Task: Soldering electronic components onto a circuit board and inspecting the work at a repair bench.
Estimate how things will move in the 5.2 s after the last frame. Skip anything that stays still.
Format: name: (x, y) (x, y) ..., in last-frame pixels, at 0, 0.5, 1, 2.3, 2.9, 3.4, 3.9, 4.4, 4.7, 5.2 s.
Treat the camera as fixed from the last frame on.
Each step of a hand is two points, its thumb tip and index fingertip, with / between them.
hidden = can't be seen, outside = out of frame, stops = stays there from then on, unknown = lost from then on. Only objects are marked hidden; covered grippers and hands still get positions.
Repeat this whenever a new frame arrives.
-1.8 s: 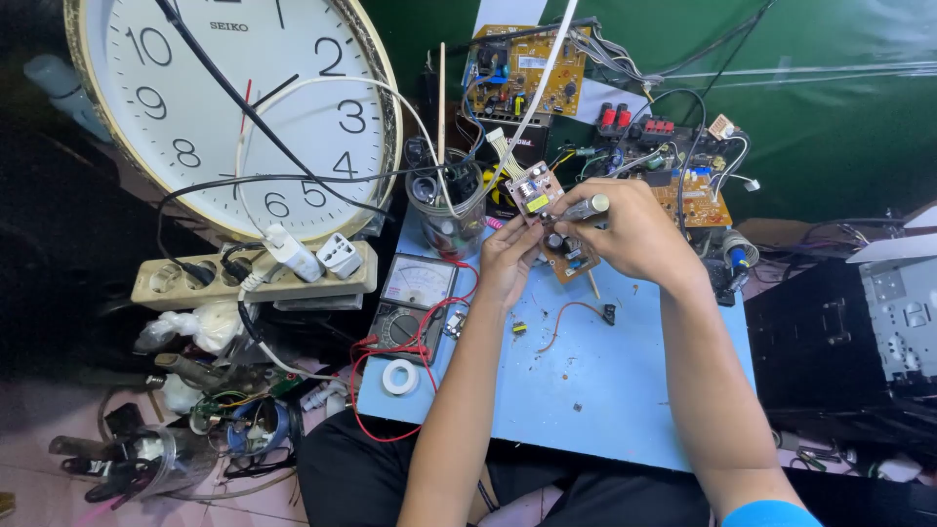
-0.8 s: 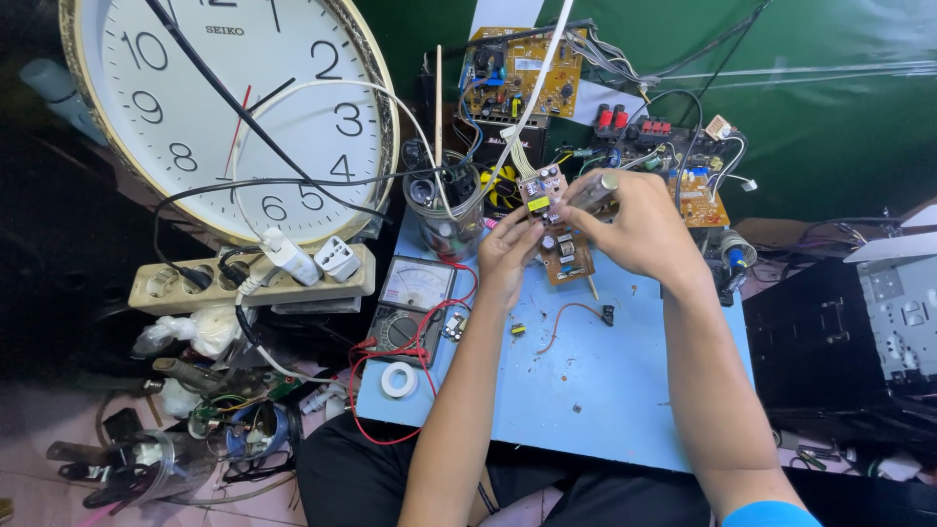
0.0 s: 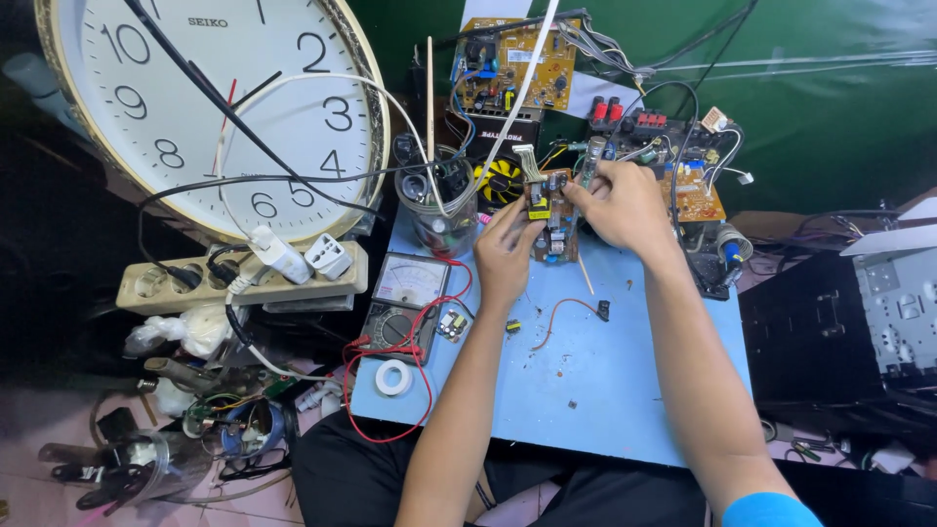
clear-handled screwdriver with metal cap: (589, 168) (580, 173) (570, 195) (562, 222) stops
right hand: (570, 192)/(590, 198) (560, 197)/(570, 191) (542, 210)/(547, 197) (559, 241)/(545, 217) stops

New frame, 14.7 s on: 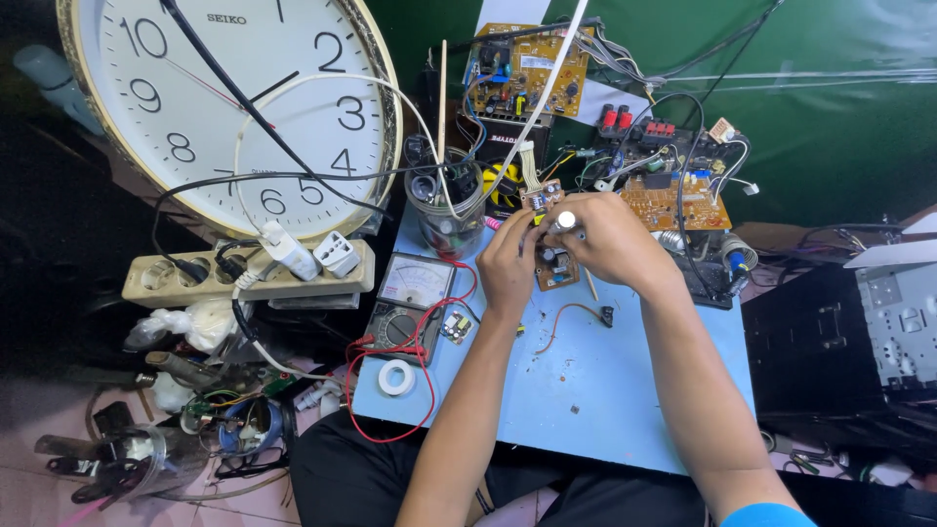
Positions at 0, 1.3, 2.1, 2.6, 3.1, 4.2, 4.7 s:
clear-handled screwdriver with metal cap: (561, 225) (565, 226) (565, 222) (564, 218) (563, 215) (569, 203) (568, 203)
right hand: (553, 238)/(544, 231) (564, 242)/(545, 225) (557, 237)/(546, 227) (560, 236)/(548, 223) (552, 234)/(546, 220) (554, 219)/(552, 203) (550, 220)/(544, 204)

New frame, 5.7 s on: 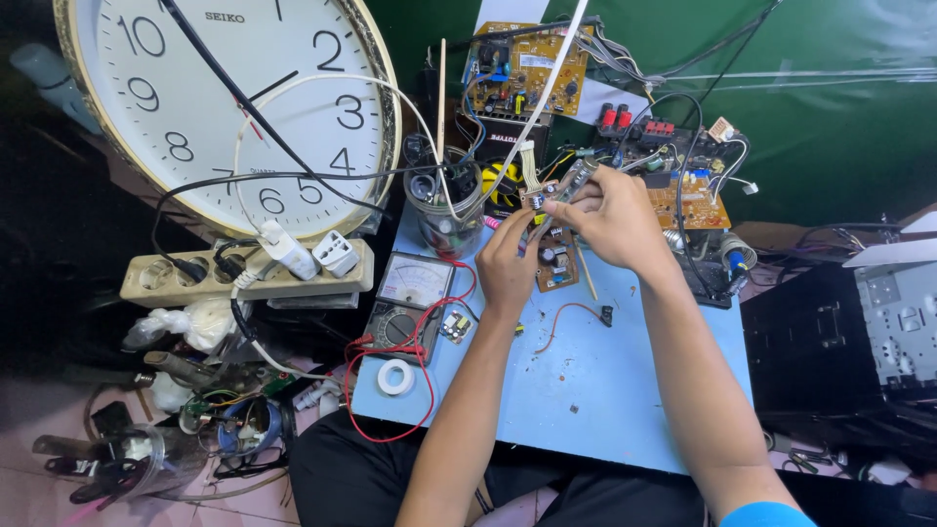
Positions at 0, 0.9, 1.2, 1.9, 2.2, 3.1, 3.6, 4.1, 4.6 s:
small brown circuit board with yellow transformer and ribbon cable: (550, 236) (551, 235) (552, 235) (553, 235) (555, 232) (572, 232) (559, 232) stops
clear-handled screwdriver with metal cap: (572, 184) (577, 190) (565, 208) (569, 204) (592, 175) (593, 179) (593, 183) (598, 179) (593, 186)
left hand: (536, 230)/(533, 214) (544, 226)/(534, 214) (543, 226)/(532, 214) (541, 226)/(534, 215) (547, 224)/(537, 212) (565, 231)/(559, 216) (581, 238)/(549, 210) (572, 234)/(547, 202) (568, 237)/(548, 202)
right hand: (558, 210)/(569, 198) (565, 215)/(577, 200) (553, 226)/(552, 214) (554, 225)/(551, 211) (575, 200)/(587, 187) (564, 178)/(572, 190) (562, 186)/(575, 198) (570, 180)/(579, 187) (566, 188)/(578, 206)

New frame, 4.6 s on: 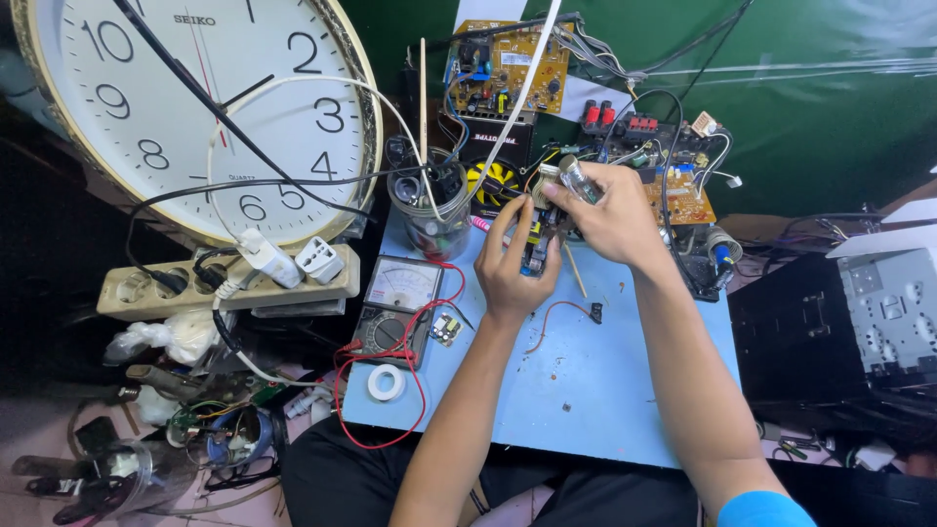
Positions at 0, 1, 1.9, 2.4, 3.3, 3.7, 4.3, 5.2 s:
clear-handled screwdriver with metal cap: (578, 183) (575, 189) (560, 212) (601, 191) (605, 205) (596, 214) (598, 213) (592, 197)
left hand: (555, 235)/(533, 200) (544, 231)/(527, 195) (540, 235)/(525, 214) (539, 229)/(528, 220) (535, 228)/(529, 209) (531, 225)/(527, 217) (541, 228)/(532, 226) (536, 228)/(529, 229)
right hand: (551, 186)/(563, 204) (538, 188)/(537, 178) (540, 216)/(538, 217) (558, 193)/(565, 177) (558, 203)/(570, 214) (542, 214)/(561, 217) (540, 213)/(565, 215) (541, 189)/(564, 202)

